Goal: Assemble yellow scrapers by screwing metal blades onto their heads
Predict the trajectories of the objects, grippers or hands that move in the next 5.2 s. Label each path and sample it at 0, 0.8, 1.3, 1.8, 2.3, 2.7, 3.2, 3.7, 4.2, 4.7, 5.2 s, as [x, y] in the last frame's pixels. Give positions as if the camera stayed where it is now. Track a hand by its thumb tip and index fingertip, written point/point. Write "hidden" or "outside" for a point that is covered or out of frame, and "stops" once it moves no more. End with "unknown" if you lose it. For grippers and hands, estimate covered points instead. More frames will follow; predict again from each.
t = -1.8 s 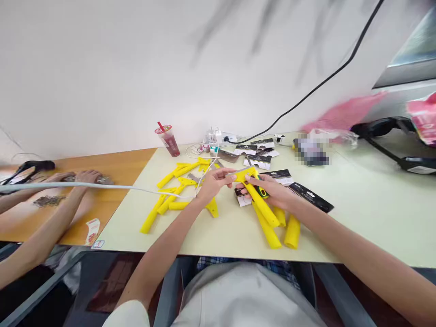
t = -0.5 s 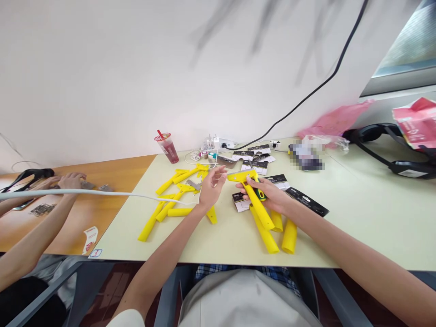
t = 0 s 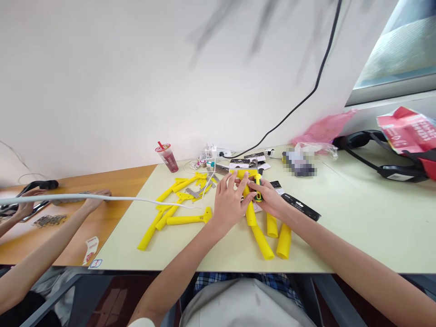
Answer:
yellow scraper: [249, 196] [239, 195] [235, 195] [200, 187] [189, 184] [192, 186] [199, 189] [220, 204] stops
green and yellow screwdriver: [258, 193] [252, 184] [248, 187] [245, 185] [217, 178] [216, 182] [226, 171] [236, 163] [233, 170] stops
left hand: [256, 195]/[250, 174] [246, 177]/[239, 174] [234, 175]/[226, 181] [194, 167]/[193, 174] [181, 170]/[179, 174] [186, 170]/[184, 175] [197, 173]/[194, 176] [226, 189]/[221, 188] [228, 191]/[223, 190] stops
right hand: [244, 182]/[244, 181] [239, 187]/[239, 186] [239, 188]/[235, 178] [240, 186]/[245, 186] [214, 181]/[216, 180] [215, 185]/[215, 183] [223, 174]/[225, 171] [232, 167]/[237, 163] [231, 174]/[235, 171] stops

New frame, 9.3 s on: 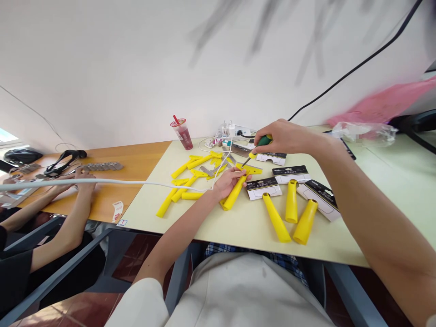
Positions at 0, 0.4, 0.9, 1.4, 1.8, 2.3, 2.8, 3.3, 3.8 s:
left hand: [248, 172]/[240, 170] [248, 172]/[241, 170] [248, 173]/[241, 171] [248, 173]/[241, 171] [248, 172]/[240, 171] [247, 172]/[241, 171] [247, 172]/[241, 171] [242, 164]/[243, 167] [243, 168]/[245, 168]

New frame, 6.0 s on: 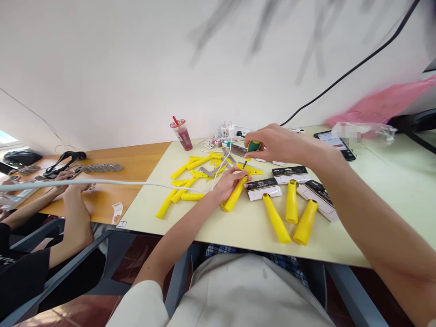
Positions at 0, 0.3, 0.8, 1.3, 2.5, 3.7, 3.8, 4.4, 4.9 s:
green and yellow screwdriver: [251, 150] [245, 153] [245, 151] [245, 151] [239, 154] stops
right hand: [246, 155]/[251, 153] [244, 159]/[238, 155] [238, 155]/[242, 150] [239, 156]/[242, 153] [232, 159]/[232, 157] [240, 159]/[236, 156] [238, 158]/[236, 155] stops

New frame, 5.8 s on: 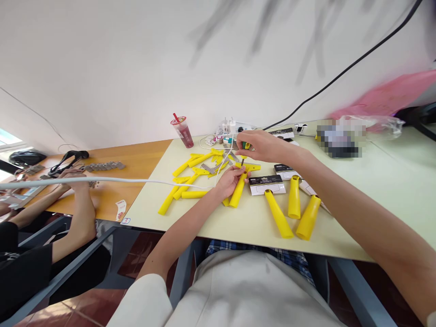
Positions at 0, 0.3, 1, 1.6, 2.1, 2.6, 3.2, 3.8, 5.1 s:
yellow scraper: [240, 184] [240, 183] [239, 184] [238, 184] [238, 184] [238, 185] [233, 178] [205, 161] [226, 173]
green and yellow screwdriver: [246, 148] [244, 148] [244, 148] [242, 149] [242, 148] [243, 147] [240, 135] [224, 159] [247, 132]
left hand: [246, 168]/[239, 168] [246, 168]/[238, 167] [246, 168]/[239, 168] [246, 168]/[240, 166] [247, 169]/[238, 168] [248, 169]/[238, 168] [237, 160]/[232, 162] [200, 147]/[196, 150] [228, 155]/[224, 156]
right hand: [239, 153]/[241, 151] [241, 154]/[239, 152] [236, 153]/[238, 145] [240, 156]/[236, 149] [237, 158]/[237, 147] [235, 158]/[241, 145] [230, 144]/[235, 131] [217, 165]/[225, 157] [236, 139]/[248, 129]

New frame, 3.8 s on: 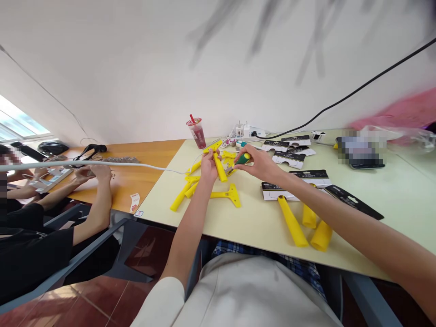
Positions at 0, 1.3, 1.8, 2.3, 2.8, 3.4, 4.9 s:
yellow scraper: [218, 162] [238, 175] [242, 179] [243, 179] [242, 178] [243, 178] [245, 183]
green and yellow screwdriver: [239, 161] [266, 135] [265, 138] [264, 139] [263, 141] [264, 139] [264, 148]
left hand: [214, 148]/[210, 150] [242, 158]/[238, 158] [248, 161]/[243, 162] [248, 161]/[242, 163] [248, 161]/[242, 162] [247, 161]/[243, 161] [250, 166]/[245, 166]
right hand: [232, 166]/[240, 159] [255, 141]/[266, 133] [256, 146]/[264, 136] [254, 147]/[264, 137] [254, 149]/[262, 139] [255, 147]/[264, 137] [260, 151]/[259, 148]

